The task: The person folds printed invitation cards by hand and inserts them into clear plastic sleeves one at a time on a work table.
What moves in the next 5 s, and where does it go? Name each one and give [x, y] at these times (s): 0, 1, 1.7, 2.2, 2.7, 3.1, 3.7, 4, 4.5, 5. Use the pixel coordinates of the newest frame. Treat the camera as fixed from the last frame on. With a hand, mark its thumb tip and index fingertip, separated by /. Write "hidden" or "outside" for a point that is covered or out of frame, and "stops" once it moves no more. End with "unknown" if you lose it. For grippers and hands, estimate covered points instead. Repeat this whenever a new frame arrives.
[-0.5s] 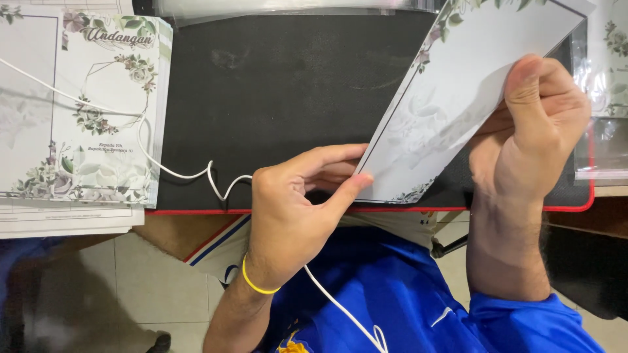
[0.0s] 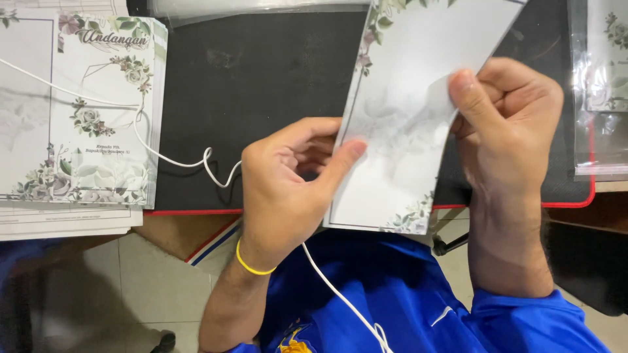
folded floral invitation card: [412, 110] [412, 106] [457, 121] [508, 133] [491, 156] [546, 180] [509, 177] [509, 172] [511, 183] [458, 255]
clear plastic sleeve: hidden hidden outside outside [311, 20] [325, 46] [325, 68] [323, 83] [317, 96] [321, 97]
left hand: [361, 145]/[355, 135] [351, 116]/[346, 86] [343, 34]/outside [343, 53]/[340, 20] [394, 95]/[379, 38] [402, 129]/[369, 99] [385, 224]/[374, 133] [373, 218]/[368, 135] [366, 196]/[345, 151] [334, 143]/[347, 146]
right hand: [448, 77]/[466, 115] [484, 173]/[546, 81] [502, 134]/[534, 132] [564, 145]/[585, 119] [519, 172]/[508, 132] [573, 178]/[571, 149] [543, 181]/[537, 154] [546, 179]/[540, 152] [545, 176]/[534, 155] [466, 220]/[433, 201]

